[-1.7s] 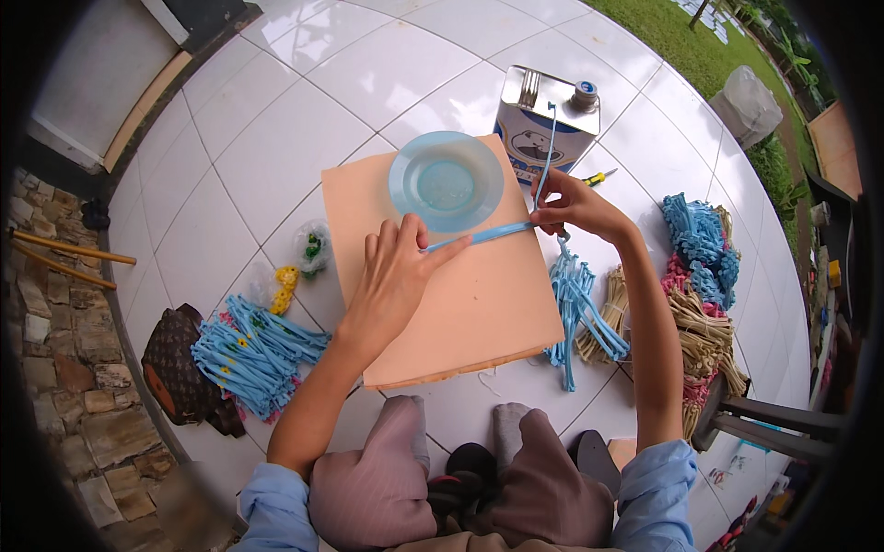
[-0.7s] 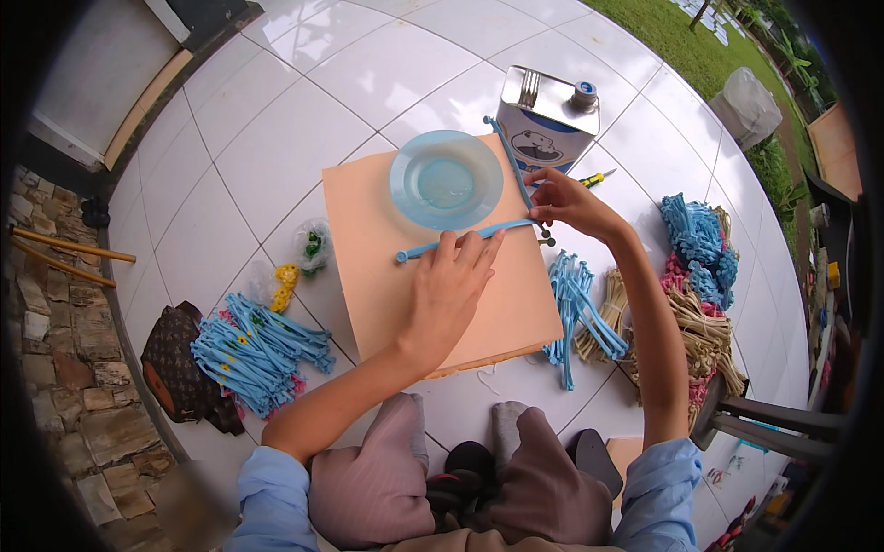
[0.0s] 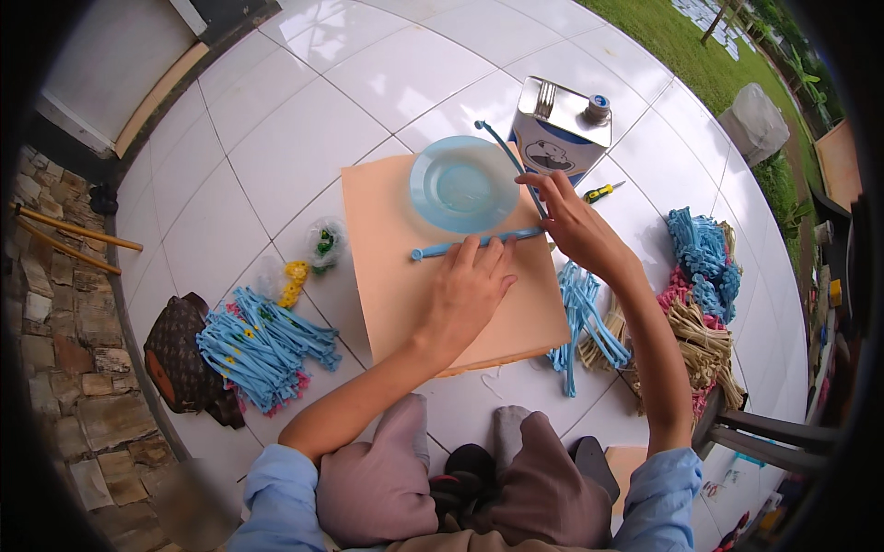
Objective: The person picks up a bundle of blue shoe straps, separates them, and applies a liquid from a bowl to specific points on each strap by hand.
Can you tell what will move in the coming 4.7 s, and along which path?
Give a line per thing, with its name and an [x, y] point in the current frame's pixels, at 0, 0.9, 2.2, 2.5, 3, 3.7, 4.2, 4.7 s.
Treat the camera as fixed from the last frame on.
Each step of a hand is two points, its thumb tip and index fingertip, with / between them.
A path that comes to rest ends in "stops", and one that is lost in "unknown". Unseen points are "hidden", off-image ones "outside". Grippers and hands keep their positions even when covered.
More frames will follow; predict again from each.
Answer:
light blue sandal strap pair: [525, 232] [523, 232] [504, 227] [506, 247] [644, 316] [766, 405] [665, 424] [613, 307]
left hand: [509, 280]/[511, 240] [506, 280]/[507, 244] [505, 278]/[508, 242] [496, 301]/[504, 276] [571, 346]/[641, 403] [667, 379]/[760, 338] [639, 452]/[615, 434] [598, 351]/[603, 310]
right hand: [541, 223]/[525, 189] [547, 220]/[518, 198] [550, 233]/[532, 226] [563, 250]/[560, 242] [668, 322]/[698, 212] unknown

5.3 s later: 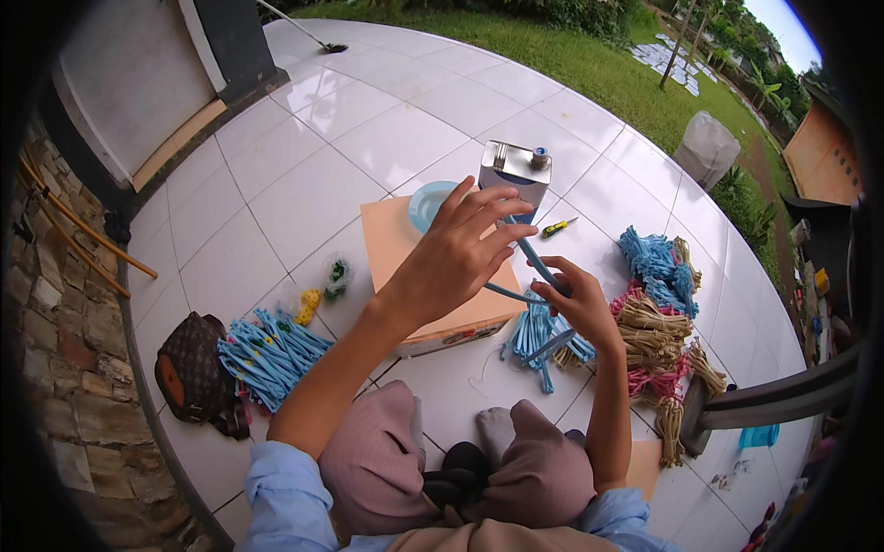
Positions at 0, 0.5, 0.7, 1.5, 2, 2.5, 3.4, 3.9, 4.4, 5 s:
light blue sandal strap pair: [539, 283] [528, 244] [506, 236] [490, 232] [488, 233] [487, 234] [474, 236] stops
left hand: [507, 245]/[525, 225] [468, 251]/[472, 243] [447, 262]/[467, 249] [438, 266]/[463, 245] stops
right hand: [533, 285]/[535, 266] [540, 259]/[535, 216] [516, 245]/[517, 212] [497, 243]/[503, 218] [498, 246]/[508, 225] [497, 258]/[512, 235] [499, 260]/[460, 220] [498, 253]/[474, 218] [500, 254]/[480, 240] [502, 252]/[483, 233]

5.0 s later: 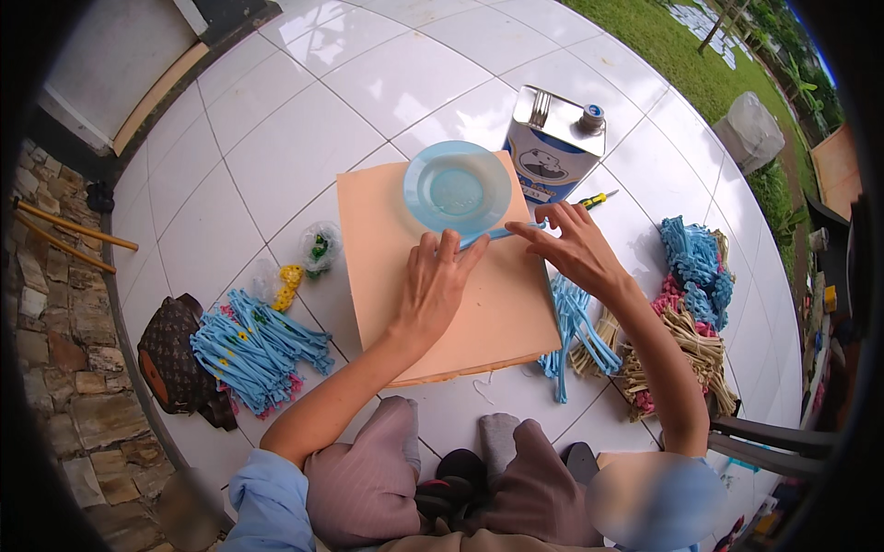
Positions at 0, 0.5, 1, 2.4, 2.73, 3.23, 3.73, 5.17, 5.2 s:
light blue sandal strap pair: [511, 232] [526, 248] [619, 343] [336, 315] [342, 321] stops
left hand: [449, 268]/[482, 237] [455, 273]/[494, 246] [441, 332]/[456, 281] [328, 323]/[316, 304] [389, 305]/[406, 286] [563, 348]/[570, 332] [588, 329]/[608, 312] [603, 386]/[596, 371] [608, 386]/[603, 367]
right hand: [536, 249]/[514, 224] [554, 254]/[556, 222] [695, 350]/[757, 291] [363, 374]/[357, 332] [480, 345]/[460, 296] [586, 331]/[596, 315] [610, 342]/[622, 321] [639, 355]/[702, 302] [625, 361]/[695, 302]

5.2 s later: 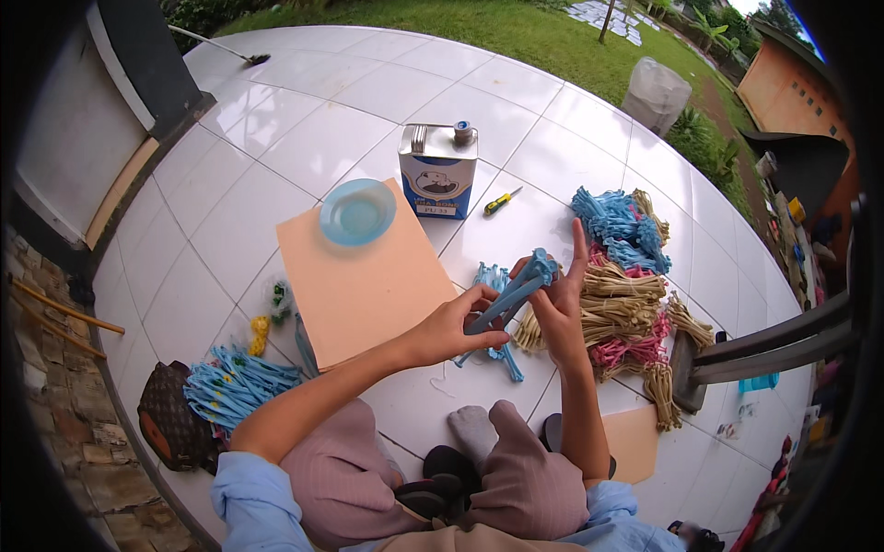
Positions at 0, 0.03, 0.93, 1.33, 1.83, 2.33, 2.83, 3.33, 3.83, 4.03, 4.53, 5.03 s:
light blue sandal strap pair: [514, 293] [503, 295] [449, 385] [474, 312] [464, 274] [499, 279] [482, 280] [470, 339] [486, 261] [452, 249] [418, 238] [411, 232]
left hand: [503, 323]/[499, 316] [505, 320]/[502, 310] [366, 267]/[391, 298] [458, 244]/[462, 251] [386, 209]/[405, 224] [360, 261]/[401, 255] [468, 289]/[456, 235] [459, 349]/[467, 327] [467, 262]/[456, 258] [426, 247]/[415, 230] [373, 275]/[396, 252] [374, 273]/[392, 246]
right hand: [522, 286]/[571, 228] [509, 294]/[558, 228] [549, 257]/[530, 222] [516, 294]/[523, 262] [481, 303]/[499, 250] [536, 264]/[563, 231] [500, 302]/[498, 254] [489, 330]/[474, 289] [474, 268]/[517, 208] [474, 260]/[479, 198] [439, 241]/[431, 205] [433, 234]/[431, 203]

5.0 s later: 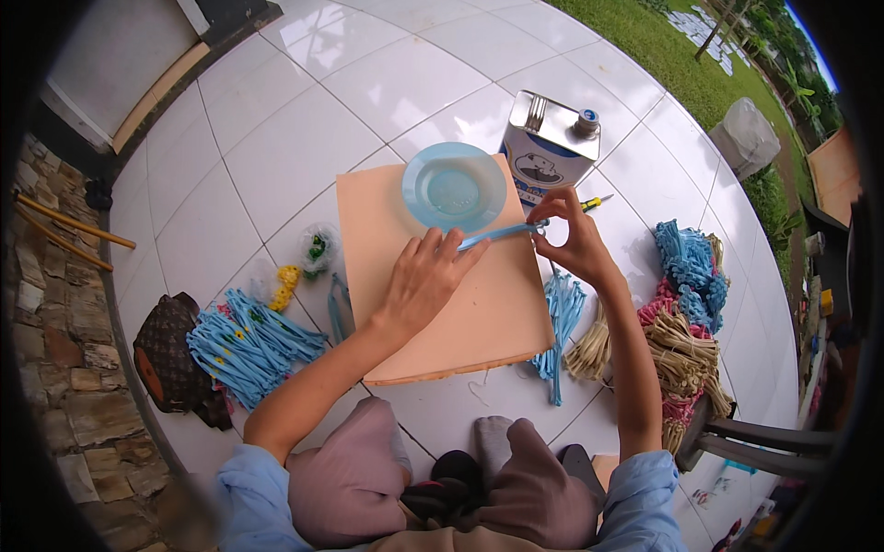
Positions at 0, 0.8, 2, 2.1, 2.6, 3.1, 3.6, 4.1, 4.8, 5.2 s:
light blue sandal strap pair: [511, 230] [510, 232] [508, 230] [507, 229] [488, 236] [487, 236] [495, 233] [496, 232] [511, 229] [532, 260]
left hand: [453, 267]/[484, 241] [446, 262]/[482, 239] [447, 265]/[482, 238] [448, 264]/[483, 237] [454, 265]/[488, 238] [453, 265]/[485, 240] [450, 264]/[486, 238] [451, 264]/[487, 237] [452, 263]/[484, 238] [461, 279]/[498, 260]
right hand: [535, 238]/[544, 202] [533, 247]/[551, 220] [537, 252]/[546, 224] [539, 246]/[543, 221] [501, 206]/[463, 197] [499, 213]/[465, 203] [535, 244]/[516, 226] [530, 253]/[507, 230] [541, 234]/[540, 202] [577, 245]/[586, 228]

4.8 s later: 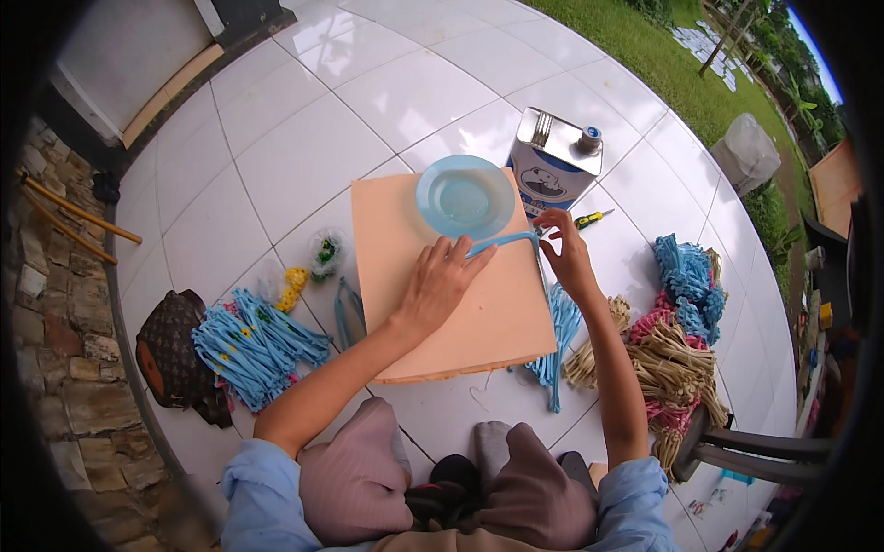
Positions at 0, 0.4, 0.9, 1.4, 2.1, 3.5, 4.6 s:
light blue sandal strap pair: [517, 239] [536, 268] [685, 316] [609, 72] [558, 65] [531, 258] [522, 250]
left hand: [460, 269]/[491, 246] [469, 283]/[505, 266] [279, 310]/[234, 493] [599, 93]/[595, 61] outside/[493, 140] [456, 269]/[451, 259] [443, 275]/[473, 260]
right hand: [545, 244]/[544, 214] [579, 255]/[588, 238] [775, 216]/[792, 112] [729, 123]/[713, 20] [564, 56]/[505, 16] [547, 251]/[553, 204] [534, 238]/[544, 188]

